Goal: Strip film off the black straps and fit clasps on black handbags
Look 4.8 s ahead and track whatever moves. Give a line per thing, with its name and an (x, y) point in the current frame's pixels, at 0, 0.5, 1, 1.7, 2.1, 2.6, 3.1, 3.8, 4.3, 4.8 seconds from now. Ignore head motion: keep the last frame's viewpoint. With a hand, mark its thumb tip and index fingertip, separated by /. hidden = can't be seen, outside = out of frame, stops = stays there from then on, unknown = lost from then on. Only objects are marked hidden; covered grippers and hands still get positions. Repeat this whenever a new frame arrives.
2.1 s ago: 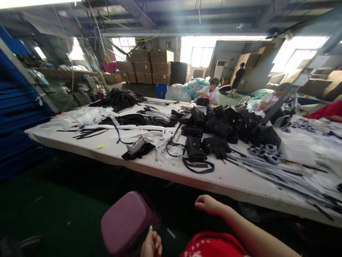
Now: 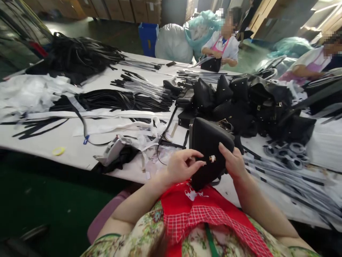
black handbag with gold clasp: (209, 151) (266, 163) (259, 158) (243, 159) (229, 159) (250, 156) (235, 163) (241, 163) (240, 155) (245, 180)
left hand: (203, 163)/(201, 158) (226, 172)/(222, 172) (221, 167)/(214, 169) (214, 163)/(206, 166) (184, 169)/(184, 167) (190, 170)/(186, 177) (204, 180)/(197, 178) (203, 136)/(198, 136) (202, 134)/(195, 136) (200, 136)/(197, 140)
right hand: (220, 144)/(215, 142) (227, 170)/(222, 167) (225, 162)/(220, 167) (223, 155)/(216, 156) (231, 149)/(226, 147) (264, 141)/(257, 137) (243, 147)/(237, 143) (223, 142)/(217, 144) (225, 139)/(220, 146) (225, 145)/(218, 146)

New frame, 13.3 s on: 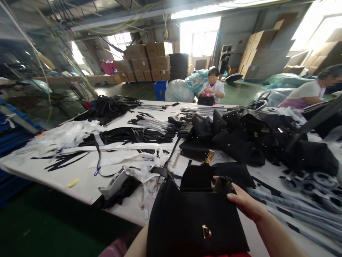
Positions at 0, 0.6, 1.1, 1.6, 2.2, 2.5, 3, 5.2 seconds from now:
black handbag with gold clasp: (193, 220) (195, 217) (210, 190) (214, 194) (213, 191) (213, 191) (212, 192) (199, 197)
right hand: (228, 195)/(215, 179) (208, 177)/(204, 171) (217, 187)/(206, 182) (219, 191)/(210, 184) (215, 190)/(208, 183) (214, 189)/(208, 181) (213, 192)/(207, 185) (214, 186)/(208, 183)

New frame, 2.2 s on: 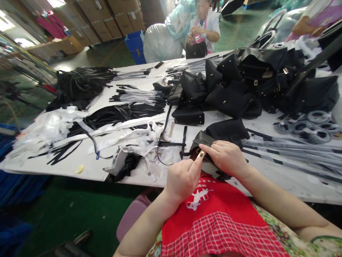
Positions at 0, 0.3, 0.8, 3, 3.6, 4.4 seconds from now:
black handbag with gold clasp: (207, 151) (208, 150) (206, 152) (195, 157) (213, 158) (213, 157)
left hand: (200, 166)/(201, 159) (197, 167)/(200, 158) (193, 159)/(196, 160) (167, 159)/(168, 155) (168, 158)/(167, 157) (169, 161)/(169, 160)
right hand: (208, 151)/(200, 146) (208, 151)/(201, 144) (206, 154)/(200, 148) (208, 147)/(202, 145) (228, 137)/(231, 134) (205, 152)/(207, 147)

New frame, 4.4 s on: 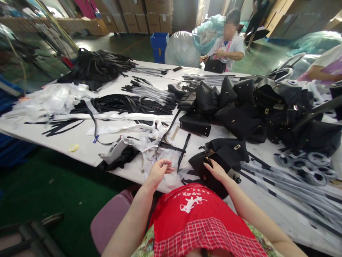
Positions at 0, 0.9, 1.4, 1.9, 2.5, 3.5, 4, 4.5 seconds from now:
black handbag with gold clasp: (209, 171) (220, 161) (229, 167) (249, 61) (211, 75) hidden hidden hidden
black handbag with shoulder strap: (229, 152) (229, 152) (229, 152) (229, 152) (227, 149) (228, 164) (236, 166) (246, 169)
left hand: (170, 164)/(170, 164) (172, 165)/(173, 164) (168, 158)/(169, 161) (166, 158)/(167, 159) (168, 165)/(171, 164) (175, 172)/(177, 171) unknown
right hand: (204, 165)/(207, 160) (236, 147)/(234, 145) (233, 144)/(232, 144) (255, 65)/(243, 75) (209, 148)/(216, 139) (222, 155)/(226, 165) unknown

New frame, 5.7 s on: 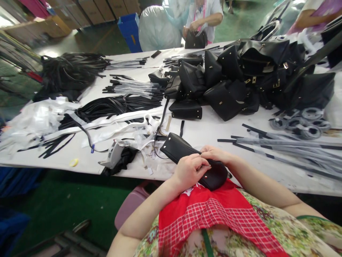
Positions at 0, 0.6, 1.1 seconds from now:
black handbag with shoulder strap: (193, 161) (213, 164) (204, 175)
left hand: (210, 166)/(209, 168) (162, 154)/(160, 153) (166, 168)/(166, 166)
right hand: (200, 159)/(206, 162) (222, 159)/(231, 160) (212, 166)/(222, 165)

